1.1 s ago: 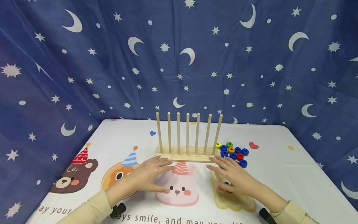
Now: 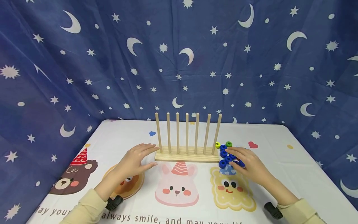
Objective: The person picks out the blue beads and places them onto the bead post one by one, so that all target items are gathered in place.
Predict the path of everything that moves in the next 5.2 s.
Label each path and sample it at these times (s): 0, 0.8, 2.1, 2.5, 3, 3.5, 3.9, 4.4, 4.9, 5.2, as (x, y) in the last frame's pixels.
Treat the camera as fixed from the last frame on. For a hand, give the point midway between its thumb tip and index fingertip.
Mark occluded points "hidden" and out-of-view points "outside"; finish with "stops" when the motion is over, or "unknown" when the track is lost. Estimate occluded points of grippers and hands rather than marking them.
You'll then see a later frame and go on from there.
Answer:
right hand: (227, 157) (237, 153) (241, 149) (242, 150) (242, 152) (242, 152) (243, 152) (243, 151) stops

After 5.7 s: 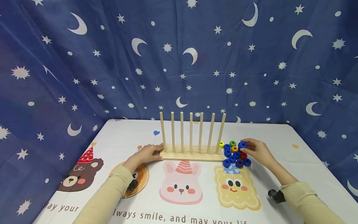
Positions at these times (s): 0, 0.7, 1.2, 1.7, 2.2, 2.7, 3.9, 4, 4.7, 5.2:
blue bead: (242, 146) (226, 146) (214, 147) (205, 145) (199, 140) (190, 132) (179, 115) (178, 115) (172, 108) (173, 108)
right hand: (240, 145) (224, 146) (212, 148) (204, 146) (197, 140) (189, 133) (177, 116) (177, 116) (171, 109) (171, 109)

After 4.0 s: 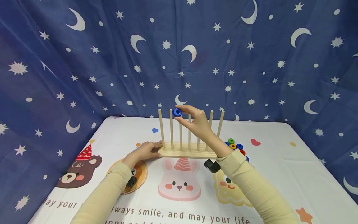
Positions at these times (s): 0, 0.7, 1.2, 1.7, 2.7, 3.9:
blue bead: (177, 113) (171, 106) (172, 106) (171, 108) (172, 148) (172, 148)
right hand: (175, 113) (169, 107) (169, 107) (169, 108) (169, 108) (178, 111)

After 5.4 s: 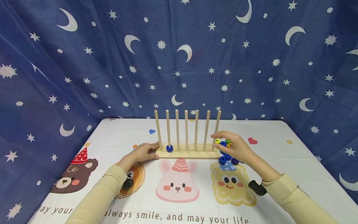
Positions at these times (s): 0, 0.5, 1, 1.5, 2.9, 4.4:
blue bead: (223, 160) (223, 160) (223, 160) (223, 160) (220, 159) (200, 154)
right hand: (212, 141) (219, 152) (220, 155) (221, 158) (219, 159) (198, 155)

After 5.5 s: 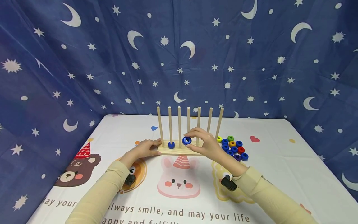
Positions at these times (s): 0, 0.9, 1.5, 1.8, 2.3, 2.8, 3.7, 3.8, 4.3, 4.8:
blue bead: (187, 141) (180, 125) (175, 114) (173, 108) (171, 104) (171, 104) (171, 142) stops
right hand: (185, 141) (178, 126) (173, 113) (171, 109) (169, 104) (168, 104) (168, 106) (168, 106) (169, 105) (171, 103)

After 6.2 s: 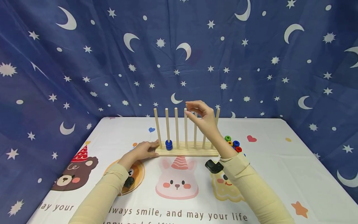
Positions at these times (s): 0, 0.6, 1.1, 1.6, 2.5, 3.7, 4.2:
right hand: (186, 108) (200, 118) (213, 125) (227, 131) (242, 148) (241, 158) (240, 158)

